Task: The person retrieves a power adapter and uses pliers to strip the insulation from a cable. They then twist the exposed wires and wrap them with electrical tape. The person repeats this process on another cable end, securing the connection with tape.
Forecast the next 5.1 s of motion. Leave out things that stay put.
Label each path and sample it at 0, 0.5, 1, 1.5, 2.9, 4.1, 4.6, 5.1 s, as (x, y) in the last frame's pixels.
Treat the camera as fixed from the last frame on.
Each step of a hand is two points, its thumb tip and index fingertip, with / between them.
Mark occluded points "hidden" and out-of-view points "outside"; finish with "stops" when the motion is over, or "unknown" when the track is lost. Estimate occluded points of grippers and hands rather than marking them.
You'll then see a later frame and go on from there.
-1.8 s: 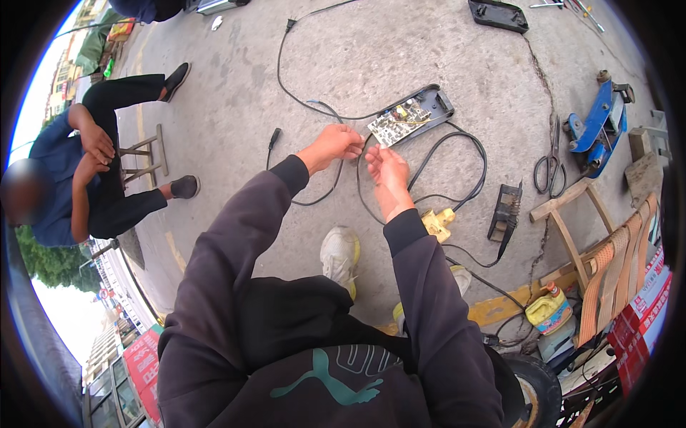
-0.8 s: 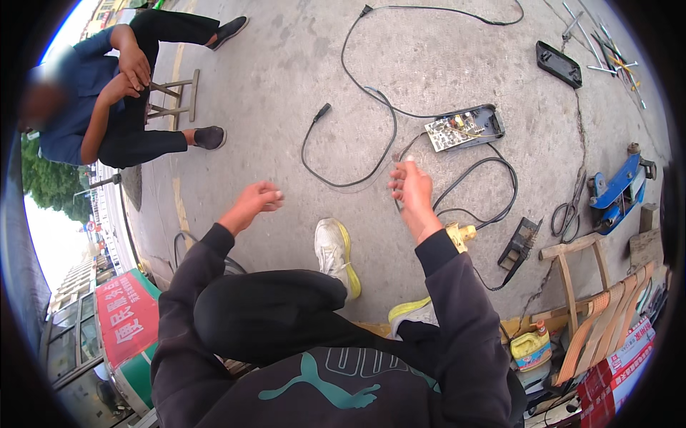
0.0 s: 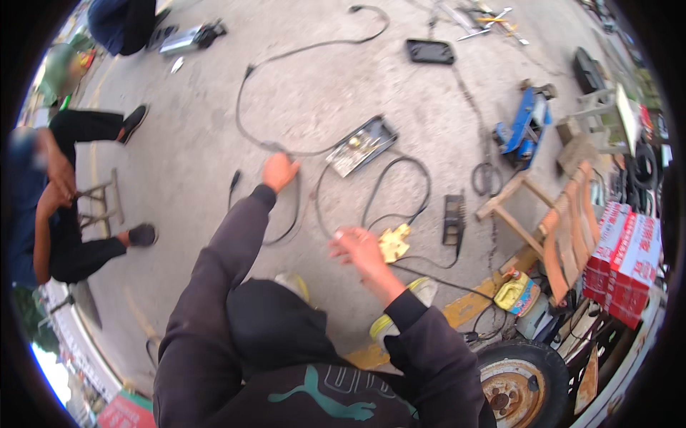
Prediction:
short black cable with plug and stripped end: (289, 230) (213, 221) (243, 247) (277, 241) (230, 258) (244, 243) (249, 239) (254, 239)
small black rubber strain-relief sleeve: hidden hidden hidden hidden (382, 234) (373, 246) stops
left hand: (297, 167)/(283, 170) (218, 229)/(223, 234) (293, 290)/(306, 275) (343, 247)/(351, 250) (352, 262)/(365, 265) (354, 257)/(356, 255) (351, 252)/(354, 255) (360, 252)/(355, 237)
right hand: (338, 234)/(336, 233) (354, 208)/(350, 212) (305, 236)/(313, 216) (331, 210)/(340, 192) (388, 240)/(370, 220) (371, 263)/(370, 231) (372, 260)/(366, 228) (377, 258)/(374, 229)

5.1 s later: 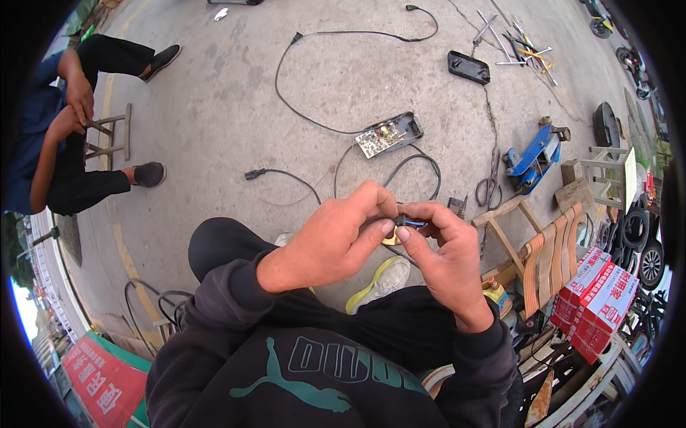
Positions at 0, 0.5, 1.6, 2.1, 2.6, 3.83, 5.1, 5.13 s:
short black cable with plug and stripped end: (316, 194) (319, 188) (302, 195) (304, 203) (301, 204) (312, 193) (301, 194) (300, 193)
small black rubber strain-relief sleeve: (400, 220) (412, 213) (404, 220) (408, 238) (402, 239) (404, 242) (399, 255) (399, 255)
left hand: (390, 224)/(388, 211) (386, 222)/(399, 207) (373, 226)/(390, 210) (385, 242)/(393, 224) (376, 248)/(386, 233) (378, 244)/(386, 229) (367, 258)/(377, 242) (366, 258)/(373, 244)
right hand: (401, 232)/(403, 208) (411, 226)/(414, 202) (396, 234)/(400, 223) (402, 249)/(409, 226) (400, 248)/(407, 230) (400, 251)/(407, 230) (399, 264)/(399, 245) (398, 264)/(398, 246)

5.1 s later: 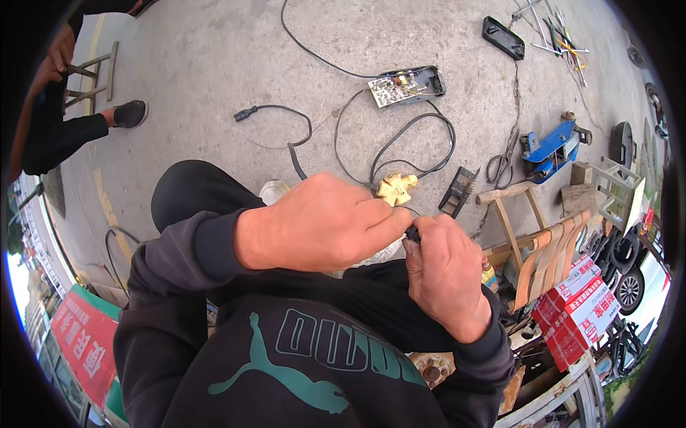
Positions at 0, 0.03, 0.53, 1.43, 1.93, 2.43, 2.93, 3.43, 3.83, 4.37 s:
short black cable with plug and stripped end: (300, 142) (299, 141) (301, 151) (299, 141) (315, 162) (305, 153) (297, 149) (309, 159) (313, 158) (311, 166)
small black rubber strain-relief sleeve: (413, 233) (412, 234) (408, 236) (405, 244) (410, 236) (405, 250) (406, 232) (430, 231) (417, 230) (412, 236)
left hand: (374, 233)/(391, 217) (374, 233)/(385, 217) (369, 233)/(394, 215) (361, 245)/(388, 226) (380, 239)/(394, 225) (361, 248)/(385, 233) (365, 226)/(398, 207) (383, 233)/(402, 215) (386, 232)/(402, 217) (400, 235)/(394, 245)
right hand: (410, 243)/(415, 223) (409, 243)/(414, 224) (420, 224)/(402, 255) (398, 259)/(400, 255) (402, 245)/(417, 223) (398, 263)/(403, 249) (406, 236)/(403, 229) (418, 246)/(428, 223) (413, 241)/(422, 216) (420, 240)/(425, 217)

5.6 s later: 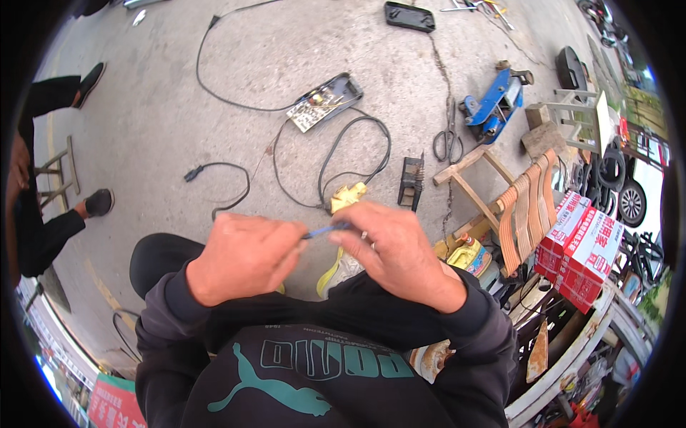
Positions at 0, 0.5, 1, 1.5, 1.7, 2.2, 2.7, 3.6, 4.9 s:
short black cable with plug and stripped end: (238, 200) (237, 169) (228, 173) (213, 174) (203, 181) (207, 198) (203, 194) (211, 184) (219, 197)
small black rubber strain-relief sleeve: (343, 226) (363, 190) (341, 200) hidden hidden hidden (357, 158) (355, 154) (343, 196)
left hand: (294, 240)/(294, 234) (332, 206)/(333, 164) (324, 210)/(327, 185) (298, 171)/(297, 152) (290, 170)/(286, 153) (301, 204)/(302, 187) (284, 196)/(288, 177) (298, 194)/(306, 170) (303, 207)/(318, 188)
right hand: (342, 236)/(348, 222) (372, 189)/(336, 191) (352, 190)/(317, 197) (311, 158)/(294, 169) (300, 163)/(286, 162) (309, 190)/(307, 191) (379, 147)/(342, 152) (374, 146)/(345, 142) (342, 210)/(344, 186)

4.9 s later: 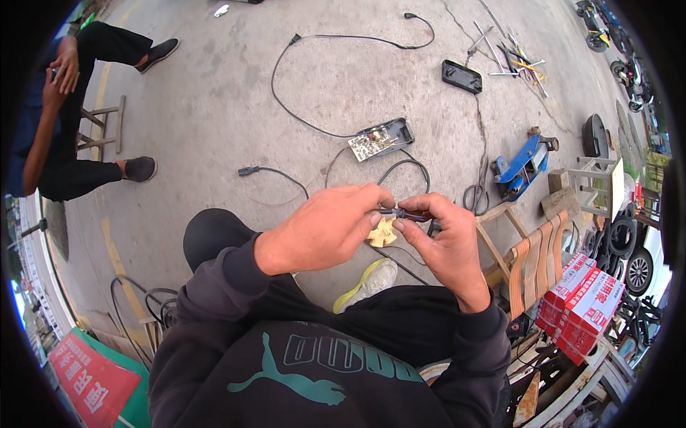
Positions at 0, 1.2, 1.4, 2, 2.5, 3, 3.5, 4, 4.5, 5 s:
short black cable with plug and stripped end: (304, 189) (295, 206) (291, 198) (299, 179) (307, 187) (341, 225) (358, 212) (352, 188) (365, 218) (362, 222)
small black rubber strain-relief sleeve: (403, 213) (395, 239) hidden hidden hidden hidden hidden hidden hidden (364, 180)
left hand: (373, 214)/(387, 202) (371, 247)/(381, 233) (358, 250)/(375, 236) (346, 199)/(349, 186) (367, 183)/(369, 184) (357, 179)/(360, 172) (373, 175)/(377, 170) (421, 216)/(419, 222) (405, 195)/(406, 193) (365, 178)/(364, 171)
right hand: (399, 224)/(406, 205) (395, 250)/(397, 235) (388, 251)/(391, 246) (428, 192)/(421, 185) (431, 176)/(413, 169) (375, 174)/(357, 198) (326, 299)/(337, 278) (324, 321)/(341, 305) (438, 262)/(447, 265) (426, 250)/(428, 249)

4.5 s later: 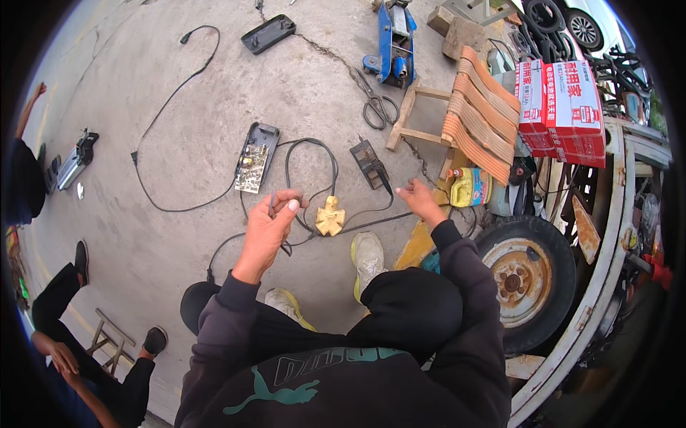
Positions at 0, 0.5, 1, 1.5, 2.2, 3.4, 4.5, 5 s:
short black cable with plug and stripped end: (287, 249) (283, 262) (269, 274) (259, 246) (253, 237) (237, 309) (229, 329) (232, 332)
small black rubber strain-relief sleeve: hidden (252, 234) (197, 262) hidden hidden (175, 254) (184, 285) (187, 290)
soldering iron with black handle: (378, 167) (377, 168) (405, 207) (381, 207) (459, 205) (236, 283) (223, 349) (228, 349)
yellow multi-outlet power socket: (330, 218) (330, 218) (330, 218) (330, 218) (327, 208) (286, 233) stops
left hand: (295, 201)/(300, 193) (247, 236)/(247, 225) (183, 275)/(185, 251) (310, 247)/(302, 244) (307, 231)/(304, 229) (156, 267)/(176, 237) (175, 298)/(179, 272) (176, 306)/(185, 277)
right hand: (398, 190)/(410, 182) (381, 187)/(384, 182) (401, 224)/(401, 216) (387, 220)/(383, 209) (467, 224)/(465, 214) (367, 257)/(363, 219) (354, 289)/(341, 266) (348, 292)/(332, 268)

